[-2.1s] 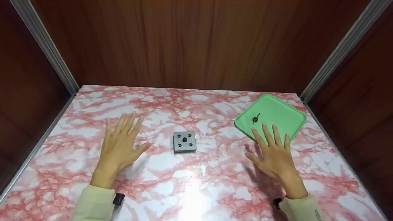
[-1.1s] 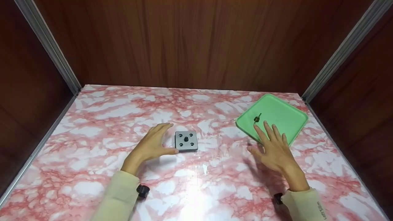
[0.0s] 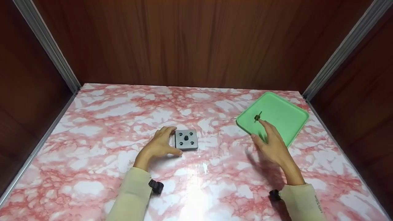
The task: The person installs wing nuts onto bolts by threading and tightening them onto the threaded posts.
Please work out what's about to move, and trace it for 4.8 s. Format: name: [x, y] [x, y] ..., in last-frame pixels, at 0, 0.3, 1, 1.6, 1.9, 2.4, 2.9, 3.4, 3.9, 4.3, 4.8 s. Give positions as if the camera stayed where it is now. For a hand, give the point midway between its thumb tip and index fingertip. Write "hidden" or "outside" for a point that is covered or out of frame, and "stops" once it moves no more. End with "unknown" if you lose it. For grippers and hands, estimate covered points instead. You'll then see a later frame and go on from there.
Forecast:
right hand: [259, 124] [260, 123] [263, 120] [263, 115] [264, 113] stops

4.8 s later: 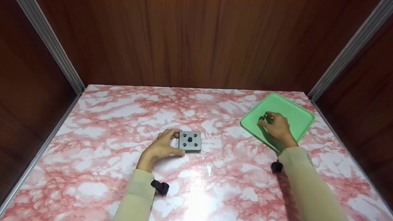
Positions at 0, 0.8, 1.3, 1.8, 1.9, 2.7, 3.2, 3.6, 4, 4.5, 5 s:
brass wing nut: [262, 118] [261, 118] [256, 117] [247, 118] [244, 118] [233, 122] [223, 125] [213, 128] [205, 129] [197, 132] [193, 133]
right hand: [265, 114] [264, 114] [259, 114] [250, 113] [247, 113] [235, 117] [226, 120] [216, 123] [208, 125] [199, 127] [195, 130]

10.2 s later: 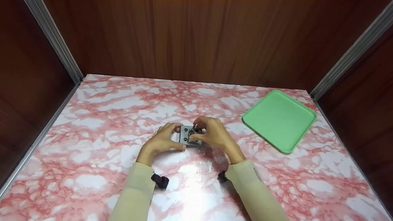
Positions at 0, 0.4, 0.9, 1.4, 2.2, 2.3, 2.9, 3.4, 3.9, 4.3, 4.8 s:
right hand: [194, 130] [195, 129] [195, 129] [196, 129] [196, 128] [196, 129] [197, 129] [197, 129] [198, 126] stops

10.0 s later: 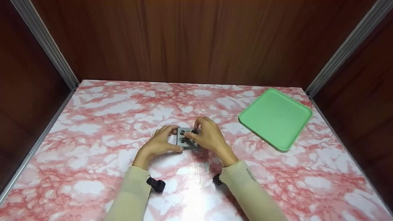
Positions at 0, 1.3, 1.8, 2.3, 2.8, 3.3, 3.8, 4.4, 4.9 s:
right hand: [194, 130] [198, 122] [194, 127] [194, 129] stops

